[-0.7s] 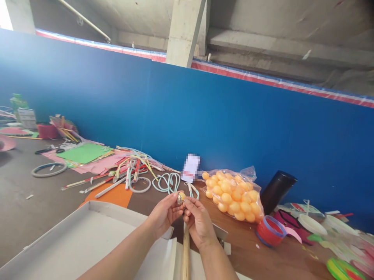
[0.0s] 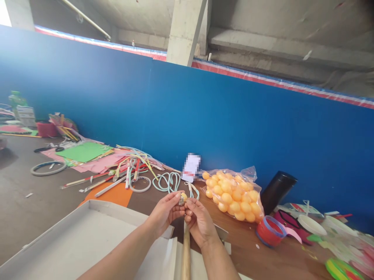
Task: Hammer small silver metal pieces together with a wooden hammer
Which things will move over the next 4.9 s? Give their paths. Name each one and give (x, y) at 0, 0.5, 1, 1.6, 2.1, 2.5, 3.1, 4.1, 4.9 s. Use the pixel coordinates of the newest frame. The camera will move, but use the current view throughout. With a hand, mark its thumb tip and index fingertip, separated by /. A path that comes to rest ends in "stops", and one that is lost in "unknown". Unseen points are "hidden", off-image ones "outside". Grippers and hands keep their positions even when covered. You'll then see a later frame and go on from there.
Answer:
right hand: (189, 201)/(188, 201) (190, 200)/(189, 201) (190, 200)/(189, 201) (189, 201)/(189, 203) (189, 200)/(189, 202) (189, 200)/(188, 204) (188, 201)/(189, 205) (185, 253)/(188, 244) (187, 249)/(183, 240)

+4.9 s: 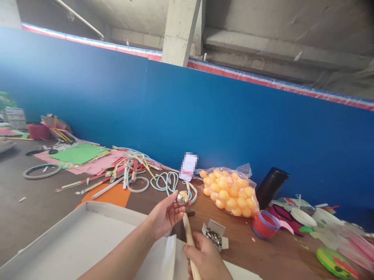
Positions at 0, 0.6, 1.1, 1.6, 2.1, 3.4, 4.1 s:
yellow ball studded with silver tacks: (182, 198) (177, 192) stops
small hammer with wooden handle: (190, 242) (194, 220) (192, 221) (192, 221) (194, 219) (189, 220) (191, 220)
left hand: (178, 192)/(186, 194) (175, 191)/(178, 186) (175, 190)/(178, 186) (174, 190)/(179, 187) (172, 188)/(178, 191) (172, 189)/(176, 188) (172, 188)/(175, 189)
right hand: (186, 245)/(182, 237) (194, 234)/(197, 215) (193, 239)/(195, 215) (192, 240)/(195, 215) (194, 238)/(198, 216) (190, 236)/(192, 216) (191, 236)/(192, 216)

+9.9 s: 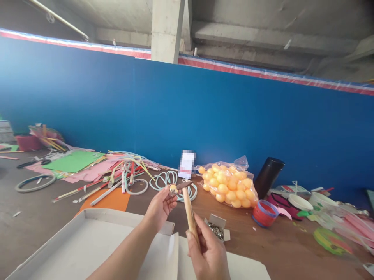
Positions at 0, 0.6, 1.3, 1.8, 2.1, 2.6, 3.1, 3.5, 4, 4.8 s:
small hammer with wooden handle: (190, 216) (195, 214) (190, 215) (188, 231) (185, 241) (183, 251) stops
silver thumbtack: hidden hidden hidden hidden hidden hidden hidden (220, 222) (205, 208) (185, 199)
left hand: (170, 187)/(174, 186) (169, 186)/(175, 187) (171, 187)/(175, 188) (167, 186)/(171, 186) (169, 186)/(174, 187) (170, 187)/(175, 188) (172, 187)/(177, 188) (172, 187)/(176, 189) (173, 187)/(177, 190) (175, 191)/(180, 192)
right hand: (192, 233)/(193, 213) (195, 232)/(197, 212) (191, 234)/(192, 214) (191, 236)/(188, 223) (189, 242)/(184, 235) (229, 222)/(226, 225) (224, 235)/(221, 234) (222, 222)/(220, 224) (206, 207)/(206, 209) (188, 195)/(187, 198)

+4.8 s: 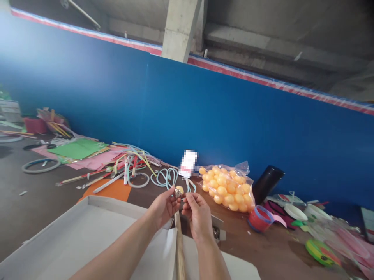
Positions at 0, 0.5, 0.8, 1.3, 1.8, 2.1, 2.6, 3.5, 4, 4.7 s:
left hand: (176, 188)/(181, 189) (178, 189)/(183, 190) (179, 189)/(184, 191) (179, 189)/(184, 192) (179, 187)/(182, 192) (180, 188)/(184, 192) (180, 188)/(184, 192) (181, 188)/(184, 194) stops

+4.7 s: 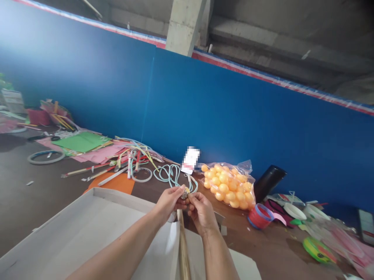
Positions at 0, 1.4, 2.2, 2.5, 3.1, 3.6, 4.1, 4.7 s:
yellow ball studded with silver tacks: (185, 193) (181, 186) (182, 186) (180, 184) stops
small hammer with wooden handle: (183, 243) (178, 228) (179, 230) (187, 228) (201, 204) (200, 205) (196, 205) (193, 208)
left hand: (185, 185)/(189, 192) (178, 180)/(183, 184) (180, 181)/(183, 182) (178, 179)/(181, 182) (176, 179)/(179, 181) stops
right hand: (190, 193)/(191, 197) (178, 256)/(181, 222) (181, 252)/(183, 221) (191, 235)/(185, 228) (200, 215)/(198, 207) (197, 218)/(196, 206) (197, 220)/(196, 206) (194, 222)/(192, 207)

